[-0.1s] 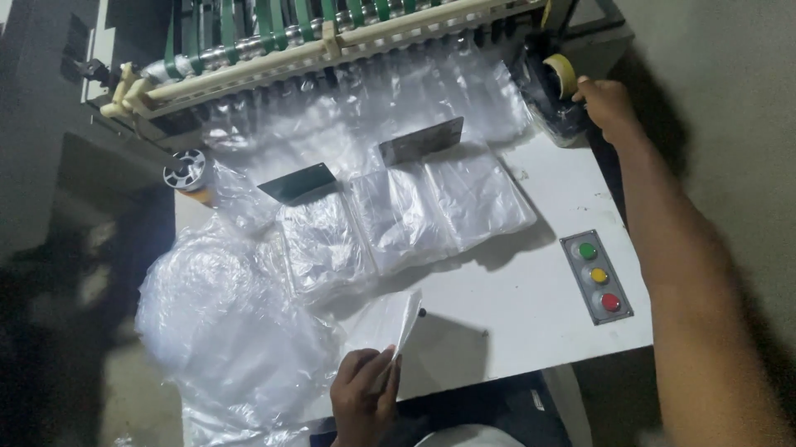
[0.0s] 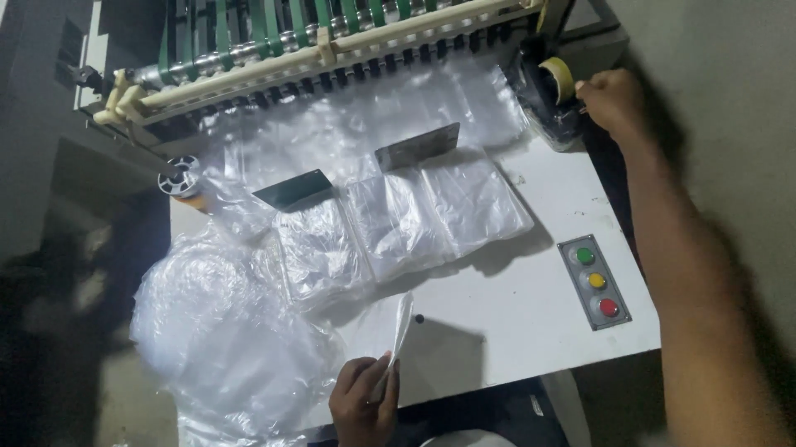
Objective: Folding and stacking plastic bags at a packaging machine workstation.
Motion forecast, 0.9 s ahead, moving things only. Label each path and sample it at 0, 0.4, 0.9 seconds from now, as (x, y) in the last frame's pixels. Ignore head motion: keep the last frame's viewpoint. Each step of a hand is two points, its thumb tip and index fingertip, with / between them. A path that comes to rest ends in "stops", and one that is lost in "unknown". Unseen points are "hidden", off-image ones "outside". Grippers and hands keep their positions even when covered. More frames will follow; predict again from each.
folded bundle of clear plastic bags: (381, 333) (395, 321) (403, 335)
left hand: (394, 366)/(386, 352) (423, 348)/(419, 339) (447, 361)/(448, 354)
right hand: (580, 88)/(581, 101) (580, 135)/(585, 138) (457, 321)/(464, 332)

